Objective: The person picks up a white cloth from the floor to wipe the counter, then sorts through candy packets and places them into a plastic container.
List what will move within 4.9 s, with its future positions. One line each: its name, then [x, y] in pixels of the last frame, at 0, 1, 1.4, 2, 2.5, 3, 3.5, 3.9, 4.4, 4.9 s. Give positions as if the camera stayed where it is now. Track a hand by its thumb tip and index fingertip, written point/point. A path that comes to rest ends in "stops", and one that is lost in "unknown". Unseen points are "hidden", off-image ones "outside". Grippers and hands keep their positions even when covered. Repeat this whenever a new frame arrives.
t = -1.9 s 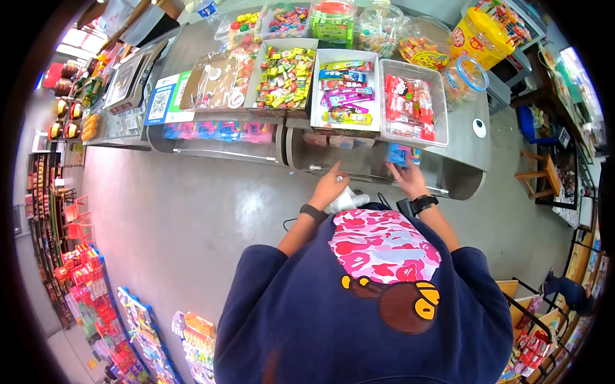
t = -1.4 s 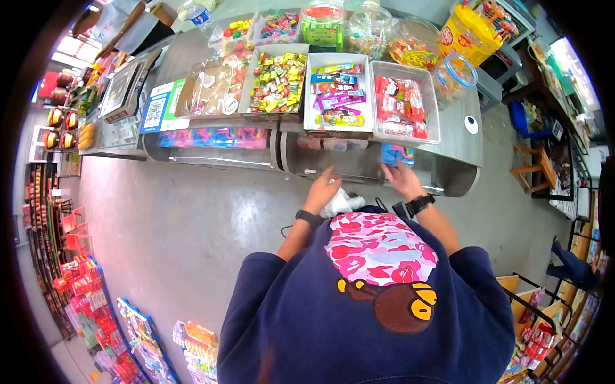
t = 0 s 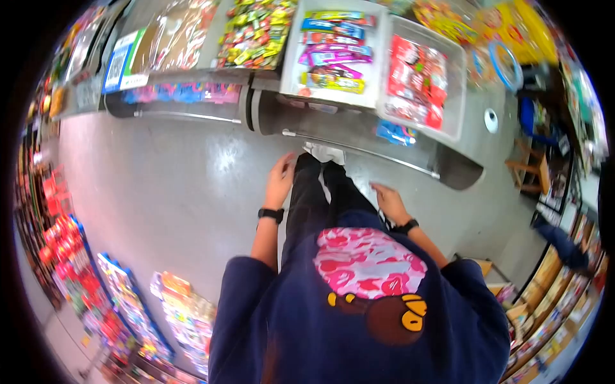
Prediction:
white cloth: [325, 153] [309, 156] [313, 153] [277, 219] [349, 157] [323, 125] [309, 116] hidden hidden hidden
red lollipop packet: hidden hidden hidden hidden hidden hidden [428, 64] [452, 80] [407, 88] [378, 85]
left hand: [290, 163]/[291, 152] [315, 241]/[299, 235] [310, 240]/[295, 236] [297, 222]/[278, 202] [389, 152]/[400, 140] [351, 135]/[359, 125] [344, 138]/[359, 133] [352, 135]/[375, 117] [408, 64]/[410, 66] [381, 56]/[383, 57]
right hand: [381, 190]/[372, 182] [321, 156]/[320, 153] [326, 153]/[329, 150] [324, 198]/[320, 195] [399, 149]/[410, 139] [379, 146]/[374, 125] [438, 76]/[452, 65] [459, 85]/[460, 69] [446, 85]/[443, 71] [416, 92]/[417, 43]

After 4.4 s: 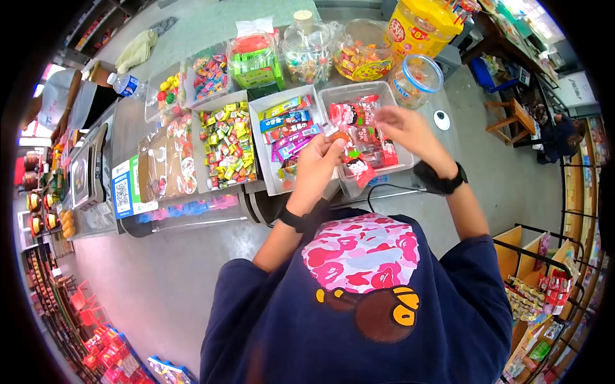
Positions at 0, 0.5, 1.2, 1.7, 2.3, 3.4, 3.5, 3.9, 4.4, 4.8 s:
red lollipop packet: [351, 156] [332, 161] [330, 163] [322, 164] [322, 141] [294, 181] [269, 186] [275, 168] [283, 148] hidden
bunch of red lollipop packets: [357, 117] [352, 129] [353, 132] [356, 148] [357, 153] [375, 89] [376, 83] [290, 131] [307, 137] [307, 137]
bunch of red lollipop packets: [379, 156] [379, 156] [379, 156] [379, 156] [379, 156] [379, 156] [379, 156] [379, 156] [379, 156] [361, 156]
left hand: [343, 138]/[347, 135] [324, 138]/[327, 136] [325, 141]/[325, 134] [315, 140]/[314, 133] [329, 127]/[322, 118] [303, 176]/[285, 155] [277, 176]/[255, 155] [280, 160]/[264, 130] [291, 161]/[270, 137] [309, 160]/[293, 125]
right hand: [378, 134]/[373, 122] [365, 144]/[348, 103] [362, 139]/[347, 112] [368, 148]/[350, 126] [370, 160]/[350, 134] [362, 102]/[365, 81] [362, 95]/[370, 76] [276, 135]/[274, 133] [361, 126]/[352, 94] [376, 154]/[345, 126]

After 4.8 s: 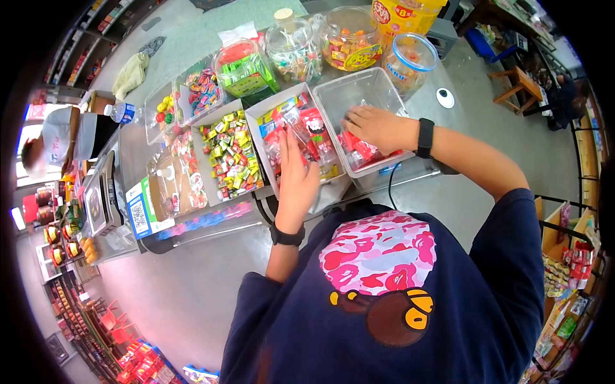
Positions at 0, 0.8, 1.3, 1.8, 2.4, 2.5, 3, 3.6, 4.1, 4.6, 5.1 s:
clear plastic container with red label: [365, 121] [365, 121] [365, 121] [365, 121] [365, 121] [365, 121] [365, 121] [365, 121] [375, 132] [377, 137] [375, 139]
bunch of red lollipop packets: [365, 147] [366, 148] [363, 123] [295, 123] [285, 143] stops
red lollipop packet: hidden hidden hidden hidden [350, 129] [355, 127] [352, 117] [345, 99] [358, 113] [357, 114] hidden
red lollipop packet: hidden hidden hidden hidden hidden hidden hidden hidden [308, 128] [313, 124] [358, 116]
left hand: [310, 160]/[288, 127] [305, 176]/[286, 146] unknown
right hand: [381, 143]/[344, 118] [377, 153]/[356, 128] [375, 136]/[355, 111] [287, 131]/[281, 122] [369, 120]/[355, 112] [383, 132]/[373, 126] [365, 125]/[358, 116] [360, 98]/[357, 95] [371, 113]/[369, 106] [367, 112]/[366, 109] [370, 120]/[367, 112]

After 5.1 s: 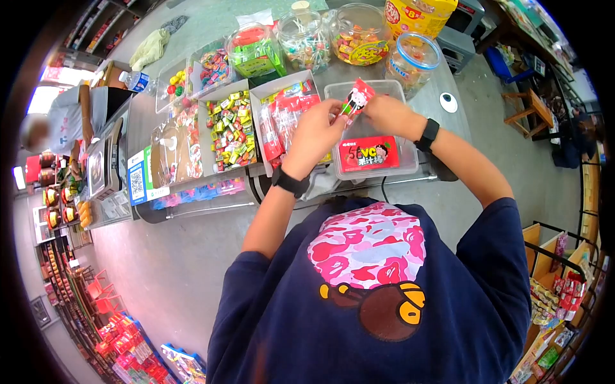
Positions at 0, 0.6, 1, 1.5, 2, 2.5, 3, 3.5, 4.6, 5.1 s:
red lollipop packet: hidden hidden hidden [375, 116] [361, 118] [355, 119] [363, 117] [363, 116] [352, 103] [351, 103]
red lollipop packet: [354, 104] [371, 98] [373, 101] [369, 101] [355, 107] [348, 110] [359, 105] [362, 102] [349, 100] [349, 100]
left hand: [344, 116]/[339, 104] [362, 104]/[360, 96] [363, 105]/[362, 98] [357, 112]/[359, 112] [335, 111]/[340, 107] [331, 114]/[336, 109] [346, 112]/[349, 110] [343, 108]/[345, 108] [307, 107]/[295, 94] [316, 123]/[305, 103]
right hand: [368, 112]/[366, 105] [375, 136]/[369, 135] [379, 174]/[383, 172] [385, 162]/[385, 160] [375, 119]/[370, 111] [368, 122]/[365, 112] [365, 114]/[365, 109] [371, 112]/[370, 109] [372, 100]/[366, 95] unknown

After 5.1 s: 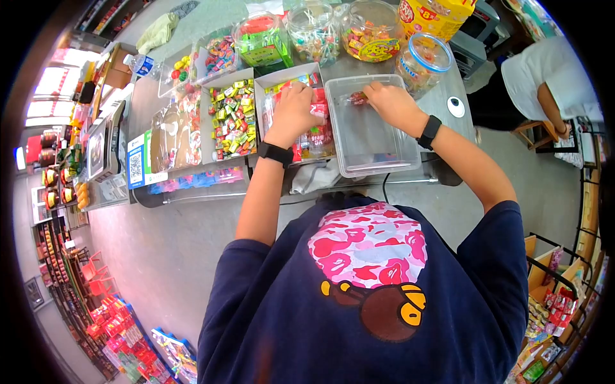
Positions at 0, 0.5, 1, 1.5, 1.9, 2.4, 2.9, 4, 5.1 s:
red lollipop packet: [355, 96] [356, 97] hidden hidden hidden hidden [375, 96] stops
red lollipop packet: [313, 104] [306, 106] [382, 94] [370, 110] [370, 119] [370, 119] [374, 112] [366, 116] [365, 99]
left hand: [320, 117]/[309, 95] [317, 115]/[309, 95] [391, 96]/[388, 86] [384, 100]/[380, 86] [382, 110]/[380, 102] [377, 112]/[372, 101] [367, 132]/[359, 117] [352, 111]/[351, 112] [353, 96]/[354, 95]

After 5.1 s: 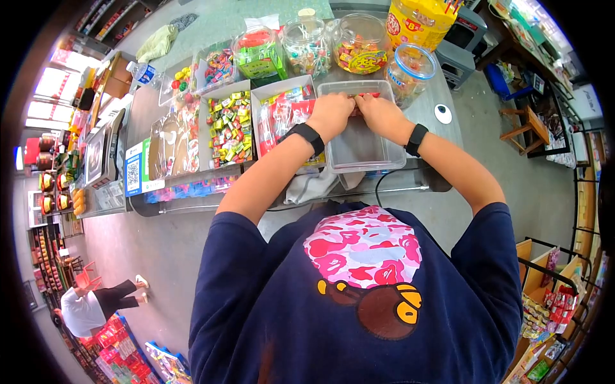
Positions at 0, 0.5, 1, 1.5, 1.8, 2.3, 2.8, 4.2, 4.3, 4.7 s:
red lollipop packet: hidden hidden hidden hidden [300, 130] [307, 129] [307, 134] [345, 115] [346, 114] [354, 112]
left hand: [344, 106]/[345, 105] [344, 105]/[346, 99] [298, 131]/[284, 115] [298, 140]/[286, 130] [302, 134]/[290, 134] [316, 135]/[304, 134] [315, 123]/[304, 130] [357, 102]/[362, 106] [357, 101]/[362, 105] [370, 90]/[350, 92]

